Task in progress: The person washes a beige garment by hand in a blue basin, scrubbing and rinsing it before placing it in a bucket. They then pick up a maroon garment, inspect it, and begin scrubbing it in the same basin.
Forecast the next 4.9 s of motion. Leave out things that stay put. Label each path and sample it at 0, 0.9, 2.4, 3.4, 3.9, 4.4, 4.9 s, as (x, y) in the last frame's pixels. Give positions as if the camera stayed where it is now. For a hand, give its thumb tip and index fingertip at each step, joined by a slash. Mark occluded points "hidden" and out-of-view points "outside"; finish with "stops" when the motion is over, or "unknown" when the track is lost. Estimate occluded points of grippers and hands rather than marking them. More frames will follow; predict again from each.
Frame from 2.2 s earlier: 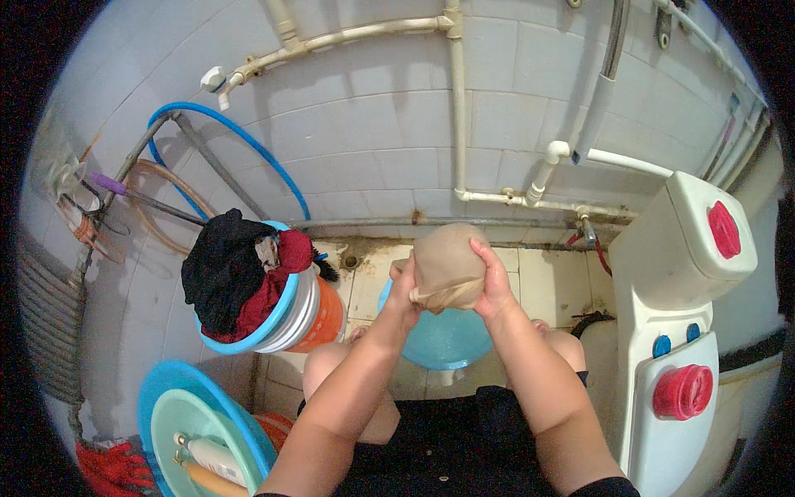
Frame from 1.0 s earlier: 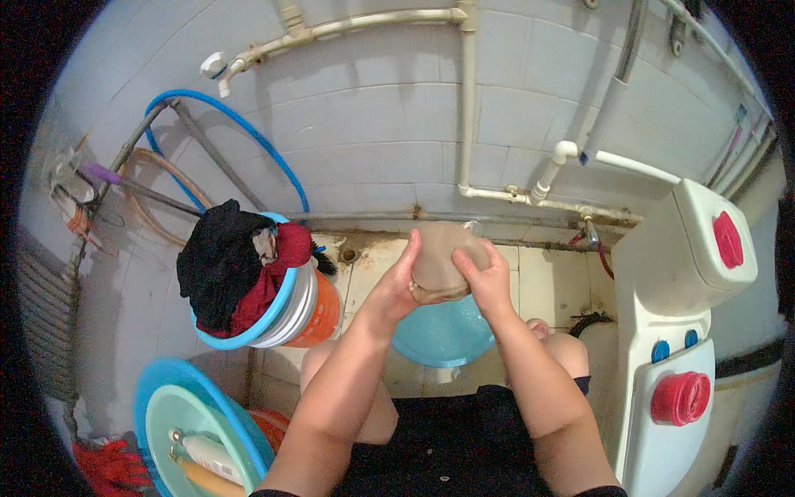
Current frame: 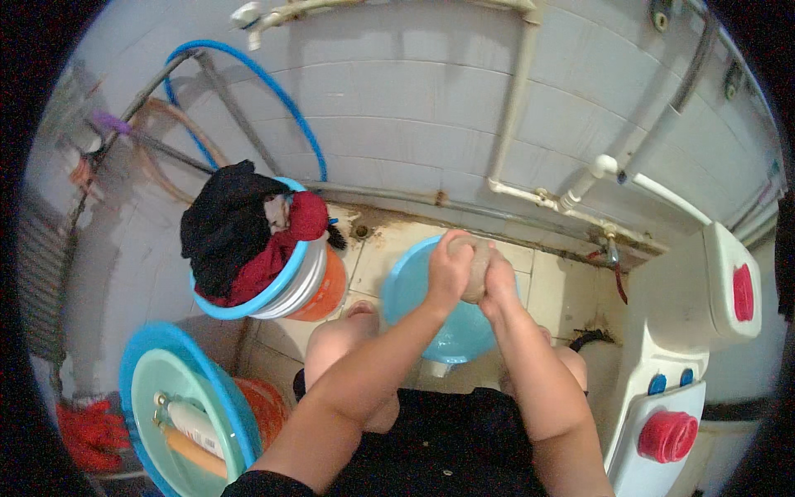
beige bra: (476, 266) (452, 271) (501, 261) (505, 266) (489, 266) (453, 259) (472, 262)
maroon garment: (271, 258) (271, 258) (44, 328) (363, 303) (385, 314) (371, 308) (371, 308)
black garment: (227, 224) (227, 224) (152, 267) (339, 228) (369, 244) (354, 256) (354, 256)
small gray cloth: (277, 212) (277, 212) outside (394, 243) (387, 256) (380, 258) (380, 258)
left hand: (469, 247)/(467, 235) (297, 270)/(290, 203) (126, 90)/(133, 16) (361, 267)/(371, 260) (378, 300)/(376, 300) (442, 238)/(445, 231) (466, 254)/(465, 238)
right hand: (492, 243)/(474, 242) (485, 238)/(468, 239) (542, 241)/(521, 235) (549, 239)/(529, 238) (530, 236)/(508, 236) (464, 268)/(480, 234) (494, 243)/(473, 242)

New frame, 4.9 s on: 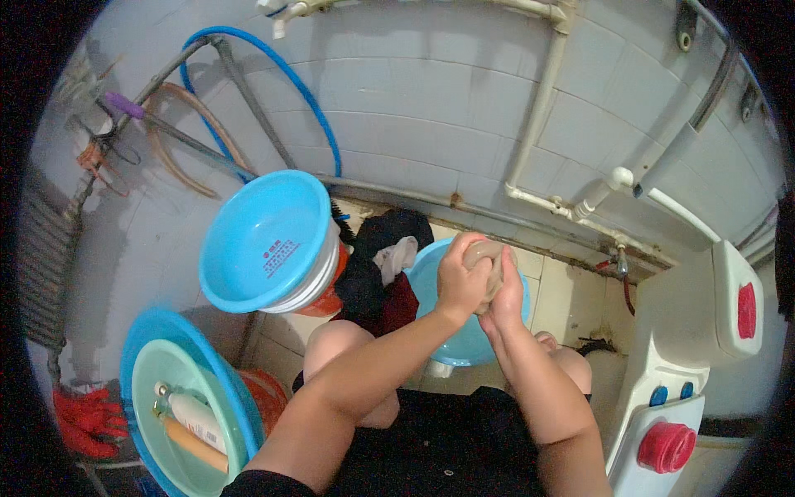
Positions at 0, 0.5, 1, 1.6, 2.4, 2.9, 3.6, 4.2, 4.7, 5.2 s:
beige bra: (488, 267) (486, 280) (478, 259) (500, 286) (509, 352) (504, 353) (491, 405) (535, 393) (517, 395) (512, 396)
left hand: (483, 259)/(482, 242) (484, 264)/(476, 240) (457, 244)/(453, 220) (461, 277)/(465, 247) (434, 284)/(450, 259) (448, 246)/(476, 227) (498, 270)/(508, 238) (500, 374)/(510, 366) (501, 374)/(506, 367) (492, 366)/(497, 364)
right hand: (510, 249)/(490, 246) (503, 251)/(480, 253) (506, 270)/(513, 235) (537, 263)/(526, 246) (582, 303)/(570, 249) (555, 359)/(561, 319) (542, 348)/(502, 329) (593, 346)/(551, 297) (584, 348)/(579, 305) (576, 351)/(575, 304)

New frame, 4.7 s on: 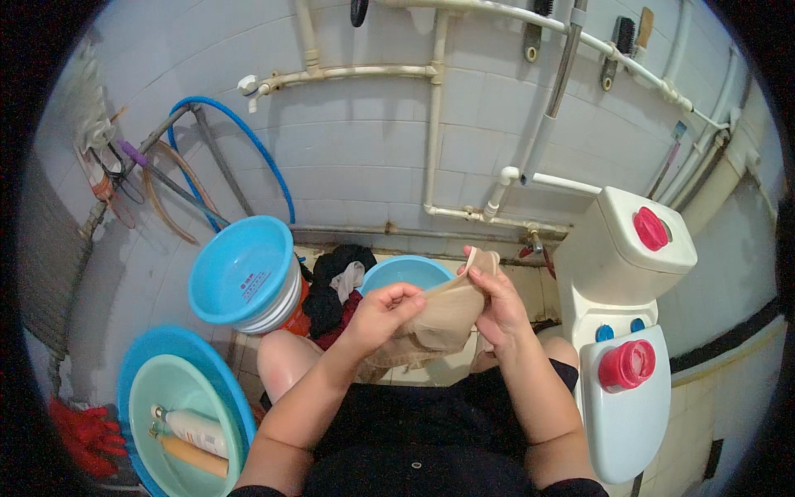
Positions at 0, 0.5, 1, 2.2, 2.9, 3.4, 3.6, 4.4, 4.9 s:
beige bra: (441, 318) (439, 322) (443, 326) (426, 300) (425, 273) (429, 233) (428, 222) (433, 243) (419, 235)
left hand: (422, 302)/(428, 301) (416, 300)/(421, 302) (414, 316)/(429, 307) (389, 263)/(403, 251) (379, 238)/(378, 207) (410, 214)/(399, 181) (407, 194)/(412, 175) (377, 193)/(426, 205) (391, 211)/(413, 207)
right hand: (471, 269)/(465, 249) (470, 276)/(466, 252) (484, 263)/(484, 245) (474, 278)/(466, 262) (469, 231)/(451, 226) (467, 219)/(453, 209) (452, 224)/(443, 213) (460, 260)/(442, 229) (475, 221)/(445, 217)

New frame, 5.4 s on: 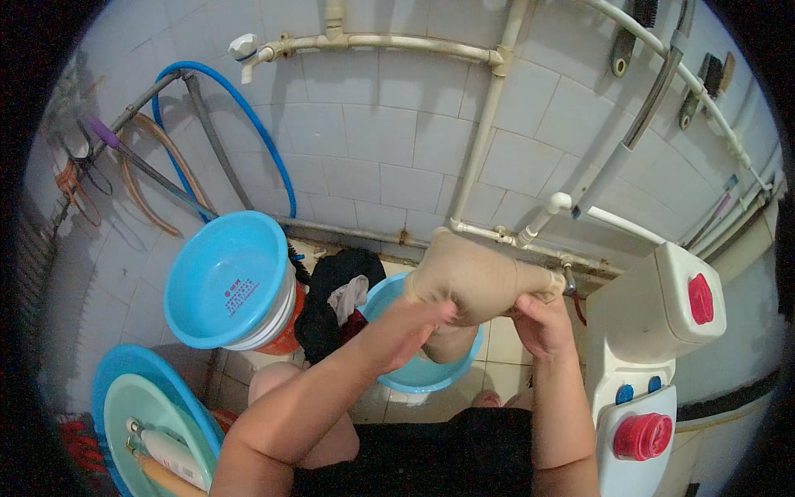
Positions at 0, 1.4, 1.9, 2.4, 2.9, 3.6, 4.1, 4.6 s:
beige bra: (472, 283) (454, 282) (467, 287) (463, 286) (456, 287) (460, 288) (464, 305) (462, 273)
left hand: (447, 297)/(464, 277) (402, 241)/(424, 226) (427, 240)/(459, 247) (458, 261)/(469, 251) (442, 246)/(456, 229) (446, 253)/(455, 239) (458, 263)/(470, 259) (432, 251)/(457, 253)
right hand: (521, 300)/(513, 267) (495, 281)/(489, 260) (511, 239)/(490, 242) (514, 255)/(489, 243) (523, 260)/(494, 253) (506, 266)/(497, 254) (498, 271)/(497, 250) (449, 273)/(458, 269)

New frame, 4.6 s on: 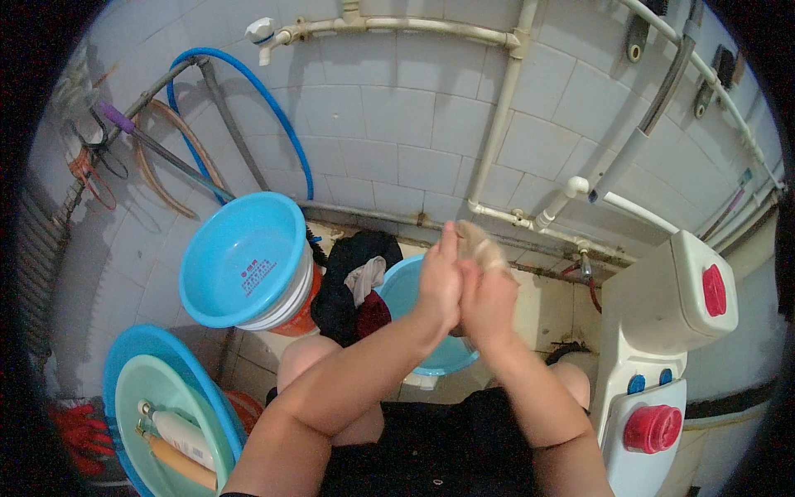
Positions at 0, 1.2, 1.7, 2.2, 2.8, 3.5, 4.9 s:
beige bra: (478, 252) (429, 240) (434, 234) (241, 244) (251, 252) stops
small gray cloth: (365, 278) (365, 278) (365, 278) (365, 278) (365, 276) (364, 273) (449, 323)
left hand: (449, 228)/(475, 231) (391, 187)/(400, 179) (388, 213)/(406, 210) (219, 235)/(221, 239) (386, 251)/(388, 254) (374, 296)/(367, 286) (438, 342)/(440, 331)
right hand: (467, 250)/(475, 246) (433, 296)/(431, 274) (456, 239)/(442, 218) (434, 273)/(426, 261) (480, 275)/(474, 268) (506, 274)/(499, 268) (505, 281)/(499, 281)

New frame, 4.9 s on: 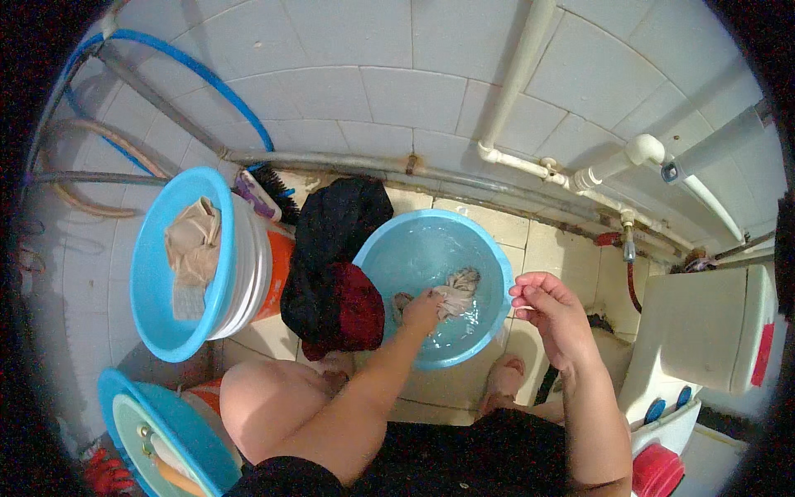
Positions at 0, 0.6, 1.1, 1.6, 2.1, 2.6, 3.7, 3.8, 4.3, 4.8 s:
maroon garment: (358, 307) (358, 307) (352, 309) (324, 390) (337, 317) (480, 304) (400, 312) (404, 308) (491, 326) (472, 328)
small gray cloth: (452, 294) (383, 259) (309, 276) (309, 276) (309, 276) (309, 276) (309, 276) (309, 276) (309, 276) hidden
left hand: (440, 315)/(442, 300) (362, 244)/(369, 238) (357, 307)/(349, 293) (258, 303)/(273, 266) unknown
right hand: (529, 287)/(520, 284) (517, 284)/(506, 276) (521, 288)/(510, 280) (455, 339)/(454, 305) (481, 294)/(471, 285) (607, 240)/(579, 229) (449, 321)/(461, 287) (483, 292)/(471, 276) (559, 250)/(541, 235) (590, 252)/(580, 239)

